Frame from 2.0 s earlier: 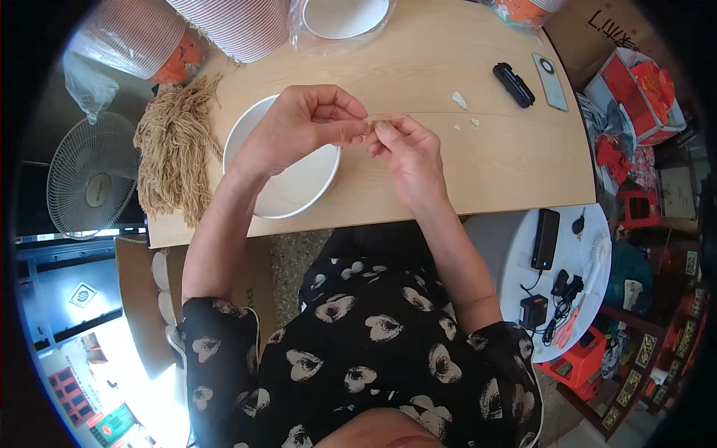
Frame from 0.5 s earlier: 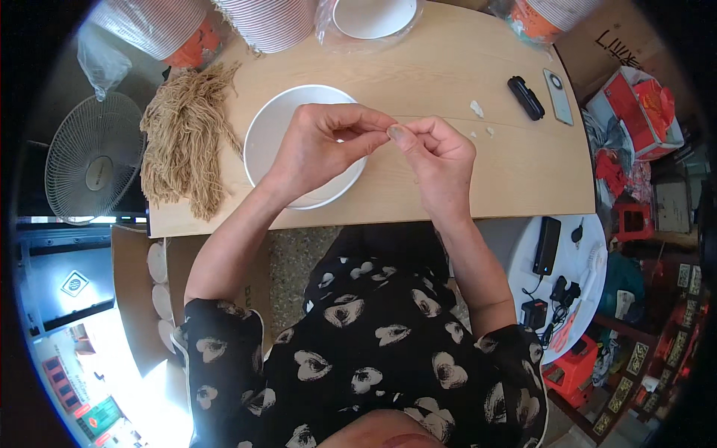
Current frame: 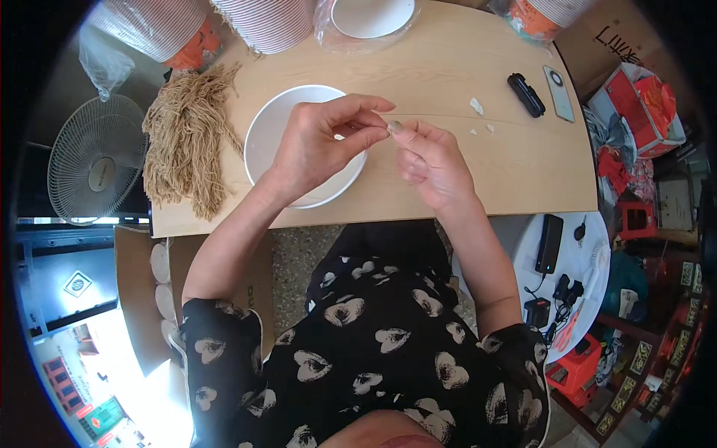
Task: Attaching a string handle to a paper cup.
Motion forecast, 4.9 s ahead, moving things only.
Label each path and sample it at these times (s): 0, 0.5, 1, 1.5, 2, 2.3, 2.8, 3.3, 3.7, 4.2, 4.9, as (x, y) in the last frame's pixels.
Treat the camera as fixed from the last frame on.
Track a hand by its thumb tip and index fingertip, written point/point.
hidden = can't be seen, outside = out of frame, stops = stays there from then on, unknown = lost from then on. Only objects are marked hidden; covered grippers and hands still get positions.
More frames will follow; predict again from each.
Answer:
tan twine string: (389, 129) (390, 134) (393, 127) (387, 127) (390, 131) (392, 128) (400, 136) (400, 162) (412, 154) (359, 136) (369, 132)
left hand: (380, 132)/(386, 111) (381, 132)/(386, 127) (380, 133)/(385, 131) (381, 127)/(385, 130) (381, 126)/(391, 124) (381, 122)/(392, 121) (390, 139)/(397, 131) (395, 141)/(394, 136) (406, 148)/(405, 146) (355, 132)/(352, 130) (352, 124)/(353, 126)
right hand: (396, 124)/(399, 137) (396, 124)/(393, 140) (404, 130)/(403, 127) (393, 144)/(406, 131) (395, 137)/(400, 131) (397, 135)/(403, 129) (406, 136)/(410, 119) (451, 134)/(430, 136) (429, 142)/(420, 148) (366, 141)/(364, 137) (388, 149)/(387, 144)

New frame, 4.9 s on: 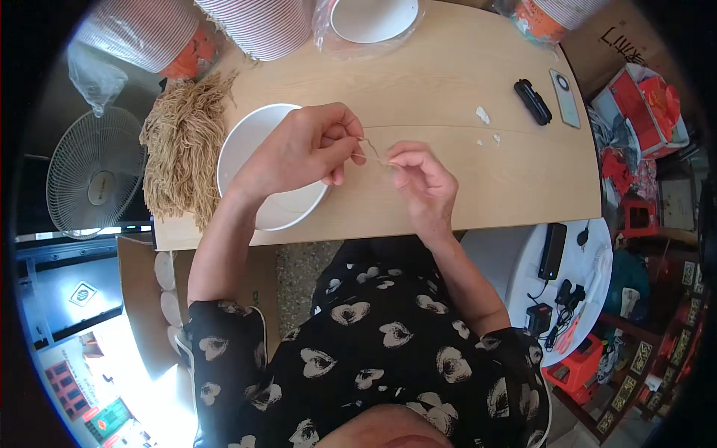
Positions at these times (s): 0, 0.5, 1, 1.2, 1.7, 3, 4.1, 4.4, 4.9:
tan twine string: (374, 151) (384, 154) (400, 158) (400, 159) (395, 151) (385, 141) (385, 150) (383, 152) (389, 152)
left hand: (356, 144)/(357, 146) (368, 152)/(366, 155) (379, 156)/(385, 153) (379, 159)/(384, 162) (382, 158)/(392, 147) (375, 136)/(378, 133) (378, 145)/(379, 140) (377, 147)/(378, 141) (382, 151)/(381, 144)
right hand: (394, 168)/(392, 162) (404, 157)/(399, 159) (424, 161)/(421, 161) (423, 162)/(419, 161) (407, 143)/(396, 142) (387, 154)/(395, 144) (391, 150)/(392, 148) (392, 148)/(393, 148) (396, 147)/(391, 142)

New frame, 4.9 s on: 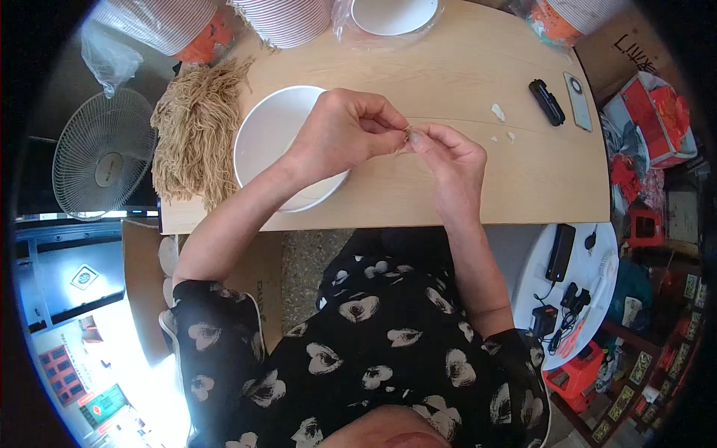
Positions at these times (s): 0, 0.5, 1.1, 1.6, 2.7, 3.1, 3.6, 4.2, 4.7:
tan twine string: (407, 140) (409, 131) (400, 145) (403, 151) (409, 147) (416, 138) (415, 138) (427, 141) (417, 143)
left hand: (400, 138)/(400, 132) (397, 133)/(402, 129) (399, 138)/(400, 129) (399, 145)/(397, 143) (400, 146)/(402, 136) (399, 144)/(406, 126) (399, 148)/(405, 142) (404, 142)/(406, 145) (405, 146)/(409, 147)
right hand: (414, 135)/(409, 130) (431, 123)/(423, 114) (408, 138)/(403, 127) (412, 145)/(410, 138) (416, 140)/(409, 134) (427, 134)/(419, 139) (438, 129)/(431, 135) (423, 144)/(429, 122) (424, 144)/(429, 136)

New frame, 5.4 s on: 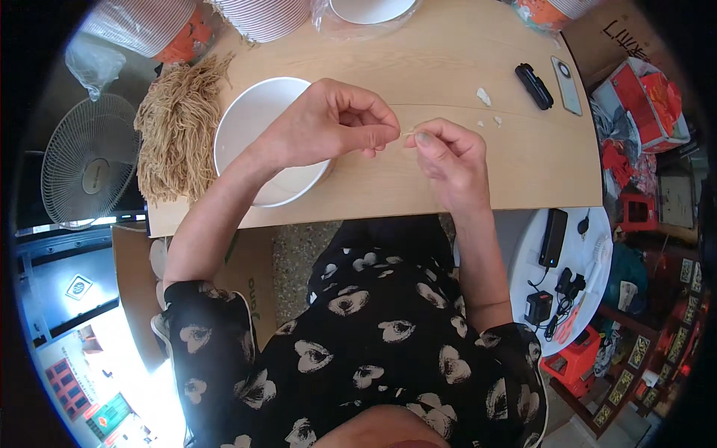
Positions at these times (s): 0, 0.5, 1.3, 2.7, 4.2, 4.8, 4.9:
orange and white paper cup: (272, 142) (272, 142) (310, 156) (323, 64) (354, 67) stops
tan twine string: (407, 136) (399, 127) (423, 142) (366, 171) (319, 136) (295, 147) (295, 147)
left hand: (391, 136)/(394, 136) (340, 139)/(338, 133) (261, 129)/(270, 108) (316, 119)/(343, 94) (275, 73)/(286, 77) stops
right hand: (421, 135)/(409, 143) (476, 125)/(459, 130) (533, 153)/(519, 149) (425, 237)/(416, 238) (402, 97)/(401, 88) unknown

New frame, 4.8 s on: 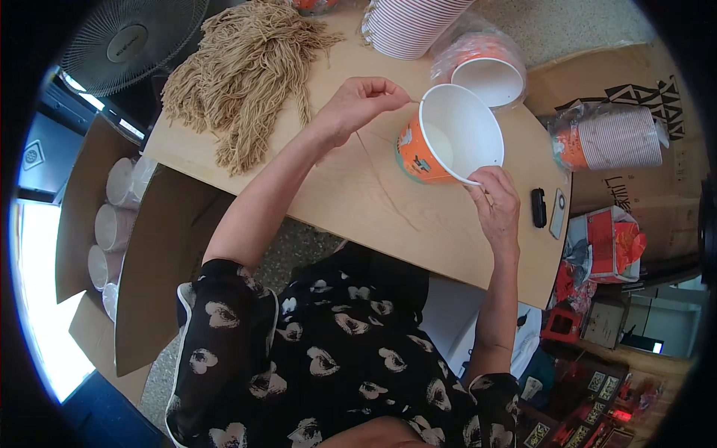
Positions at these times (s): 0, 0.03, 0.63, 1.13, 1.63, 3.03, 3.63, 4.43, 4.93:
orange and white paper cup: (450, 135) (450, 135) (449, 137) (449, 140) (454, 133) (444, 120) stops
tan twine string: (371, 166) (371, 166) (371, 167) (358, 167) (394, 189) (508, 162) (486, 176) (476, 186) (478, 191)
left hand: (402, 98)/(404, 102) (404, 99)/(405, 103) (414, 101)/(413, 101) (398, 99)/(392, 113) (392, 123)/(397, 146) (430, 143)/(450, 138) (445, 231)/(442, 230) (431, 196)/(428, 213) (449, 215)/(431, 236)

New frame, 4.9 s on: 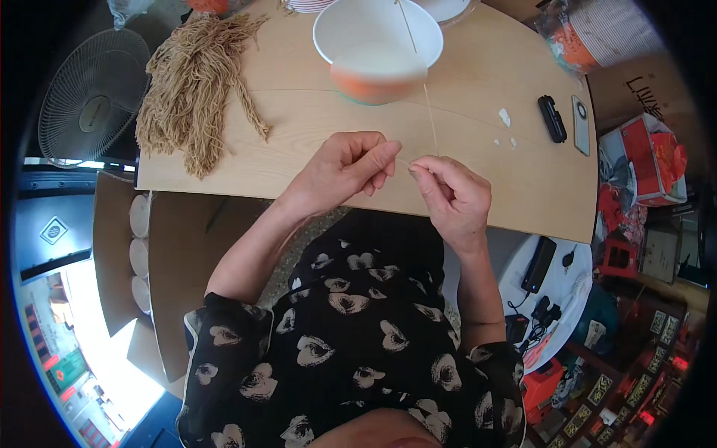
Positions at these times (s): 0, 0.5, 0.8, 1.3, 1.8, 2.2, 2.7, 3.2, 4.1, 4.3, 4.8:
orange and white paper cup: (376, 48) (376, 48) (376, 48) (380, 53) (398, 61) (383, 57) (393, 62) (401, 64) stops
tan twine string: (429, 106) (436, 113) (439, 102) (434, 63) (426, 89) (435, 86) (429, 85) (421, 84) (435, 93) (434, 104) (448, 59)
left hand: (397, 144)/(388, 176) (404, 160)/(404, 164) (376, 97)/(380, 75) (375, 76)/(393, 50) (388, 118)/(416, 96) (378, 102)/(384, 88) (393, 105)/(392, 92) (400, 112)/(406, 93) (427, 92)/(426, 90) (436, 121)/(441, 101) (447, 110)/(453, 105)
right hand: (416, 171)/(418, 164) (424, 171)/(424, 164) (442, 136)/(447, 131) (426, 104)/(438, 103) (436, 122)/(445, 123) (420, 136)/(428, 139) (413, 128)/(422, 140) (409, 123)/(419, 129) (428, 110)/(430, 104) (437, 107)/(436, 103) (458, 98)/(457, 90)

